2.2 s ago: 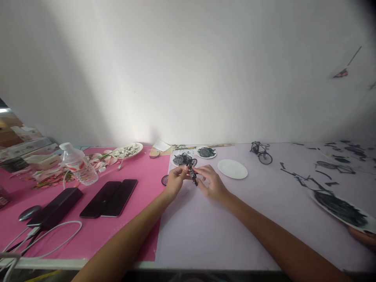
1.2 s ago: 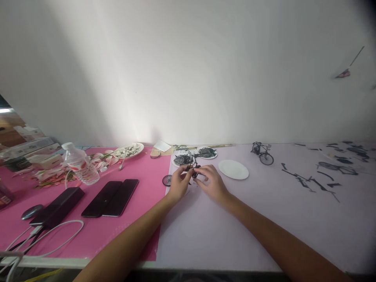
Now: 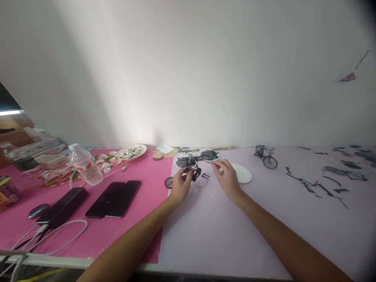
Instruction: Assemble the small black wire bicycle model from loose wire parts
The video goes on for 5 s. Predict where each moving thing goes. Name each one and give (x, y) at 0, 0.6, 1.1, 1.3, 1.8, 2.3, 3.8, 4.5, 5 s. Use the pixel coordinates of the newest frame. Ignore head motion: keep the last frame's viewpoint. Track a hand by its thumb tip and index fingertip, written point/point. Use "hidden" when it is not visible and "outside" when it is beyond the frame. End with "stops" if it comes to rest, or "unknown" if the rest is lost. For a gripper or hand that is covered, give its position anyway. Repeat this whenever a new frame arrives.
small thin screwdriver: (213, 163) (203, 176) stops
left hand: (193, 170)/(192, 168) (195, 175)/(195, 172) (195, 175)/(196, 173) (195, 176)/(195, 171) (195, 177)/(195, 169) (197, 179)/(198, 170) (195, 178)/(196, 168) stops
right hand: (214, 166)/(211, 163) (203, 177)/(198, 174) (203, 177)/(197, 174) (205, 177)/(197, 175) (203, 177)/(199, 173) (205, 175)/(212, 186) (203, 177)/(204, 178) stops

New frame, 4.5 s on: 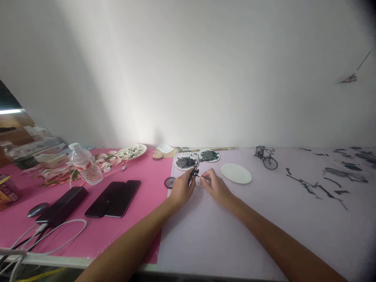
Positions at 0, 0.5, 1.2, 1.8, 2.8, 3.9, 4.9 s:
right hand: (202, 178)/(204, 178) (202, 178)/(202, 178) (201, 178)/(200, 185) (201, 178)/(200, 181) (201, 178)/(200, 183) stops

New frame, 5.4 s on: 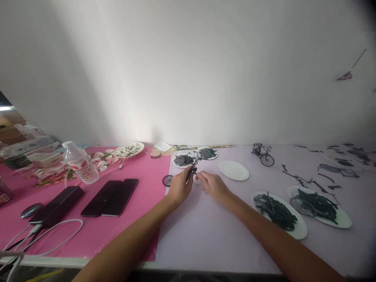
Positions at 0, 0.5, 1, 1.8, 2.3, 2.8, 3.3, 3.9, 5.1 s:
right hand: (200, 175)/(198, 182) (199, 175)/(199, 176) (200, 175)/(202, 176) (201, 173)/(200, 176) (204, 170)/(202, 172) (203, 168)/(202, 172) (199, 171)/(201, 176) stops

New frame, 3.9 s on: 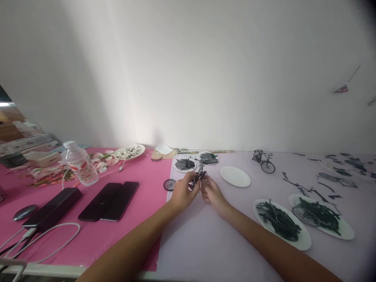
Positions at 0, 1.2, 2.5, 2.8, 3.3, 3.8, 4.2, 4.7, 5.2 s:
partly assembled black wire bicycle model: (199, 175) (195, 173) (191, 165) (190, 165) stops
left hand: (199, 182)/(199, 176) (199, 180)/(199, 175) (195, 173)/(193, 170) (194, 173)/(192, 172) stops
right hand: (201, 178)/(201, 182) (203, 177)/(203, 181) (213, 170)/(211, 172) (208, 176)/(209, 179) (205, 180)/(204, 183) (200, 187)/(201, 189) (204, 184)/(204, 186) (196, 190)/(200, 191) (199, 188)/(199, 192)

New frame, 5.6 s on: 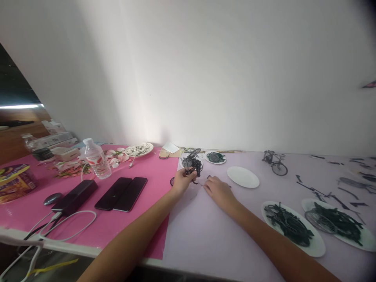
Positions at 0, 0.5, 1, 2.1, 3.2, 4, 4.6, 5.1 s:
left hand: (199, 171)/(195, 170) (196, 169)/(194, 168) (195, 169)/(193, 167) (200, 174)/(200, 170) (201, 174)/(201, 172) (205, 182)/(202, 173) (203, 176)/(200, 172) (203, 177)/(200, 172)
right hand: (206, 185)/(206, 190) (209, 185)/(209, 186) (209, 178)/(210, 182) (202, 183)/(203, 186) (206, 180)/(208, 182) stops

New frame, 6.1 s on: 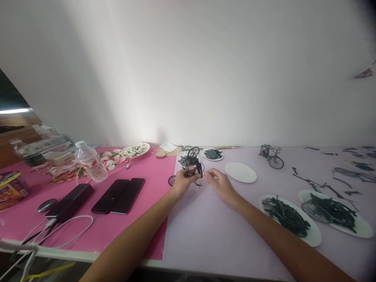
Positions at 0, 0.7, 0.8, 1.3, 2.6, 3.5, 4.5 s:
partly assembled black wire bicycle model: (193, 164) (185, 161) (186, 161) (191, 164) (193, 167) (194, 168) (197, 167)
left hand: (202, 175)/(197, 169) (194, 169)/(189, 164) (195, 170)/(190, 164) (200, 174)/(195, 169) (202, 176)/(198, 171) (203, 179)/(199, 172) (141, 189)/(140, 183)
right hand: (206, 173)/(206, 177) (219, 165)/(217, 172) (214, 169)/(213, 175) (200, 184)/(199, 185) (203, 177)/(204, 180) (203, 176)/(202, 179) (204, 173)/(204, 176)

